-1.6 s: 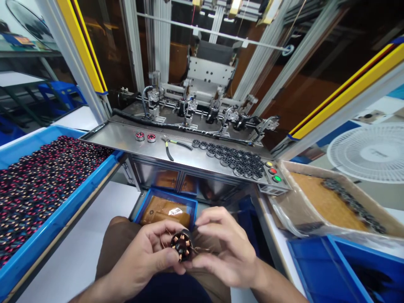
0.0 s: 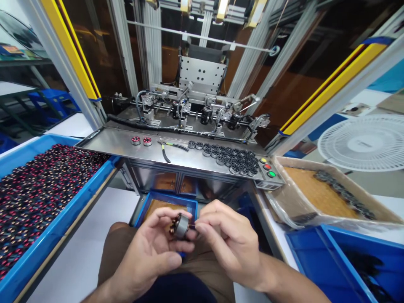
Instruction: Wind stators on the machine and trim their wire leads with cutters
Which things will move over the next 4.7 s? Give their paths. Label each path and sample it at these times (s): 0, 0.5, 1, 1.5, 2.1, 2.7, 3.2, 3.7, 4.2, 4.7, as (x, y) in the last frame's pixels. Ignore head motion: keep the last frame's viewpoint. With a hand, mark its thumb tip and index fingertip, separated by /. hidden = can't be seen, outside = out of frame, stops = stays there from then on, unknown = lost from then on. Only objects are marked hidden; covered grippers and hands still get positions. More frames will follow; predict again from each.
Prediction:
copper-wound stator: (180, 226) (184, 231) (181, 237) (178, 221) (187, 231) (180, 230) (179, 226) (174, 240) (171, 253) (160, 243)
left hand: (178, 254)/(176, 218) (183, 238)/(197, 234) (182, 253)/(184, 226) (176, 237)/(173, 218) (180, 256)/(173, 204) (181, 242)/(184, 216) (174, 236)/(182, 211) (169, 251)/(176, 221) (164, 261)/(178, 242) (159, 254)/(165, 235)
right hand: (201, 224)/(196, 234) (200, 227)/(196, 234) (199, 225)/(194, 233) (185, 234)/(186, 254) (187, 246)/(183, 221) (196, 237)/(195, 241) (190, 261)/(197, 242) (189, 254)/(190, 244) (199, 240)/(190, 239) (182, 248)/(182, 251)

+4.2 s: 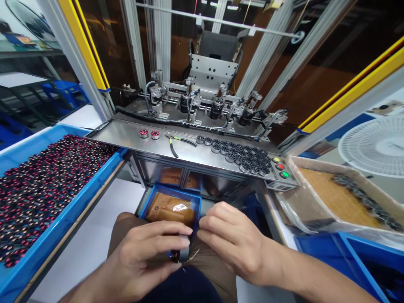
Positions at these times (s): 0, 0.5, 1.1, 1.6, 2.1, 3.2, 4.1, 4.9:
copper-wound stator: (180, 251) (170, 240) (145, 220) (143, 212) (165, 213) (164, 220) (168, 231) (170, 224)
green and black wire cutters: (175, 141) (175, 141) (171, 140) (186, 141) (190, 253) (186, 251) (186, 251) (205, 256)
left hand: (172, 258)/(189, 241) (168, 251)/(175, 232) (143, 224)/(144, 211) (143, 218)/(144, 200) (167, 219)/(166, 199) (161, 224)/(163, 215) (164, 236)/(168, 226) (164, 230)/(172, 223)
right hand: (211, 241)/(200, 239) (193, 248)/(192, 250) (171, 147)/(176, 136) (187, 142)/(182, 144) (188, 281)/(183, 237) (193, 266)/(179, 228) (192, 268)/(178, 228) (210, 297)/(193, 239)

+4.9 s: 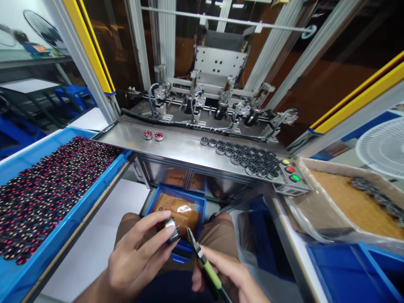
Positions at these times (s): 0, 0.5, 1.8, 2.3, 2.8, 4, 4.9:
copper-wound stator: (172, 229) (171, 232) (156, 232) (147, 228) (53, 231) hidden hidden
green and black wire cutters: (207, 266) (199, 270) (213, 248) (192, 176) (183, 145) (177, 140) (181, 141)
left hand: (165, 235)/(173, 229) (163, 237)/(169, 225) (150, 242)/(150, 200) (133, 237)/(147, 199) (59, 234)/(56, 212) (24, 192)/(20, 171) (148, 142)/(135, 120)
right hand: outside/(195, 247) outside/(184, 249) (218, 286)/(204, 234) unknown

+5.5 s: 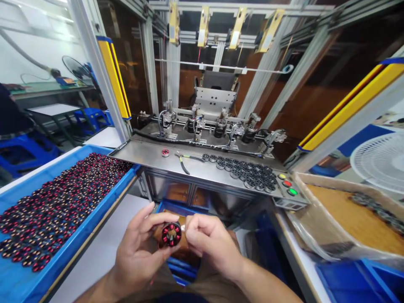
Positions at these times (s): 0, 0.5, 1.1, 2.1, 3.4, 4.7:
red-wound stator: (171, 234) (176, 237) (169, 228) (184, 239) (181, 248) (178, 252)
left hand: (171, 242)/(151, 204) (176, 245)/(161, 214) (173, 236)/(156, 200) (183, 252)/(176, 212) (184, 254)/(183, 233) (181, 259)/(183, 236)
right hand: (187, 232)/(195, 243) (183, 269)/(177, 261) (173, 270)/(173, 264) (196, 264)/(200, 254) (198, 238)/(198, 247) (194, 249)/(193, 255)

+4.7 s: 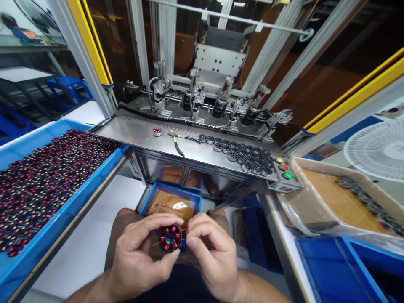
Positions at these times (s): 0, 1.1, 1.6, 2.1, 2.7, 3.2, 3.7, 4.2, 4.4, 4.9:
red-wound stator: (170, 238) (176, 246) (180, 243) (183, 231) (184, 234) (184, 235) (185, 239) (183, 242) (184, 243) (183, 236)
left hand: (174, 245)/(176, 223) (181, 263)/(186, 230) (188, 255)/(182, 229) (180, 252)/(185, 215) (170, 252)/(164, 235) (179, 252)/(183, 228) (185, 255)/(178, 226) (180, 252)/(175, 225) (178, 251)/(175, 228) (181, 247)/(174, 221)
right hand: (189, 237)/(188, 244) (185, 278)/(180, 256) (202, 255)/(198, 249) (199, 231)/(195, 238) (200, 227)/(197, 240) (202, 240)/(196, 250) (194, 228)/(195, 244) (194, 228)/(195, 243) (195, 229)/(194, 244) (192, 225)/(191, 241)

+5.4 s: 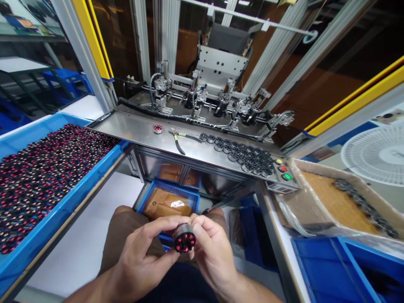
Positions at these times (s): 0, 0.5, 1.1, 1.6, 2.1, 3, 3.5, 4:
red-wound stator: (184, 239) (184, 237) (188, 237) (188, 233) (191, 230) (189, 251) (194, 233) (196, 223)
left hand: (176, 246)/(175, 224) (176, 252)/(173, 228) (183, 243)/(187, 229) (173, 257)/(173, 219) (182, 245)/(194, 218) (172, 212)/(197, 221) (176, 242)/(174, 209) (193, 230)/(198, 211)
right hand: (194, 222)/(191, 237) (198, 225)/(196, 236) (197, 262)/(216, 209) (205, 230)/(202, 235) (213, 230)/(205, 234) (209, 241)/(202, 247) (211, 222)/(207, 231) (215, 217)/(211, 227)

